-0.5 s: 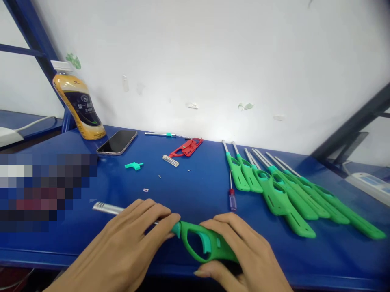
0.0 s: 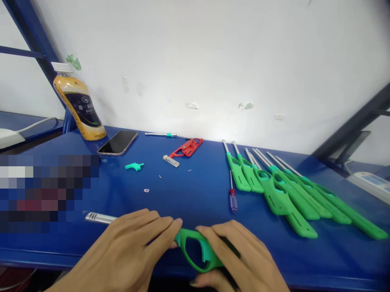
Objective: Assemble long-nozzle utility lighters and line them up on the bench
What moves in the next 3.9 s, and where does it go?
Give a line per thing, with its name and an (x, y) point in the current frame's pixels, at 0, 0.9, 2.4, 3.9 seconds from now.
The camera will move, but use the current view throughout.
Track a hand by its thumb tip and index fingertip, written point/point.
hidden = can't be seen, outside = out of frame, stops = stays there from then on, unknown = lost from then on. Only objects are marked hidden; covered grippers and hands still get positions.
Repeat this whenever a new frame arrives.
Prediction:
green long-nozzle lighter: (194, 243) (193, 226) (199, 238) (191, 224)
left hand: (135, 249)/(179, 229) (148, 218)/(174, 209) (190, 252)/(207, 224) (180, 219)/(193, 205)
right hand: (197, 271)/(198, 230) (215, 239)/(212, 229) (225, 231)/(215, 225) (227, 222)/(216, 218)

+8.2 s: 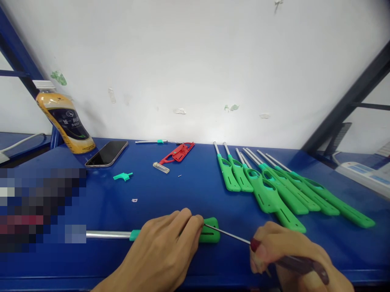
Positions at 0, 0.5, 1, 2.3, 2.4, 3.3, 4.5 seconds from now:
purple-handled screwdriver: hidden (271, 256) hidden (227, 202) (229, 205) (233, 217) (230, 212)
left hand: (199, 226)/(203, 230) (199, 225)/(203, 230) (201, 228)/(205, 233) (198, 236)/(212, 224) (199, 237)/(213, 223) (204, 243)/(215, 225) (204, 243)/(215, 226)

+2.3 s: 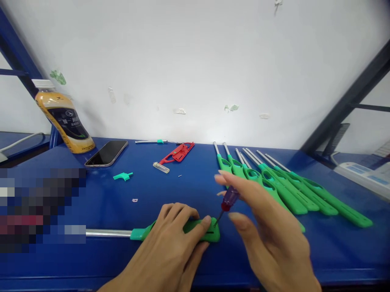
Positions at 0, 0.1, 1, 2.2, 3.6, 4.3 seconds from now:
purple-handled screwdriver: (228, 202) (230, 205) (234, 216) (231, 212) (234, 217) (236, 215)
left hand: (199, 236)/(212, 224) (199, 237)/(213, 223) (204, 243)/(215, 224) stops
right hand: (228, 206)/(218, 177) (233, 209)/(221, 182) (231, 213)/(233, 197) (237, 214)/(231, 186) (230, 215)/(229, 192) (229, 215)/(236, 190)

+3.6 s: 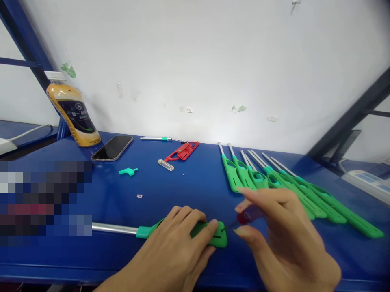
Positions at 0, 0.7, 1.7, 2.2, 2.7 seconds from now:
purple-handled screwdriver: (245, 217) (246, 217) (234, 218) (242, 208) (243, 215)
right hand: (238, 216)/(243, 191) (238, 215)/(250, 190) (231, 221)/(234, 203) (240, 210)/(243, 188) (241, 215)/(243, 204)

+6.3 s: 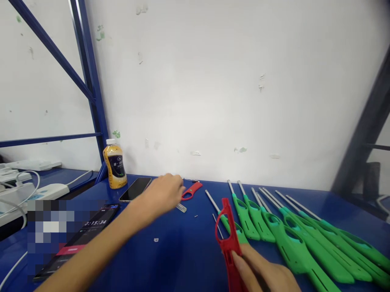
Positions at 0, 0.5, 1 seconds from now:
metal nozzle tube with teal collar and wires: hidden (178, 178) (176, 170)
left hand: (186, 194)/(182, 186) (181, 182)/(181, 175) (177, 177)/(176, 169)

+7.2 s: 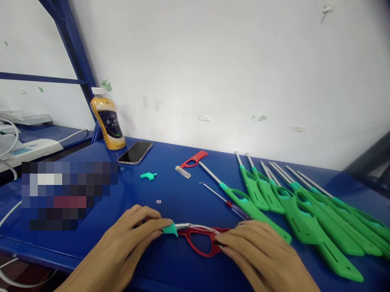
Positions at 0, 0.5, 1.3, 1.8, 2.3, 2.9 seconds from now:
left hand: (159, 231)/(173, 225) (153, 233)/(169, 234) (155, 229)/(172, 231) (158, 228)/(171, 227) (156, 197)/(164, 190) (149, 178)/(147, 171)

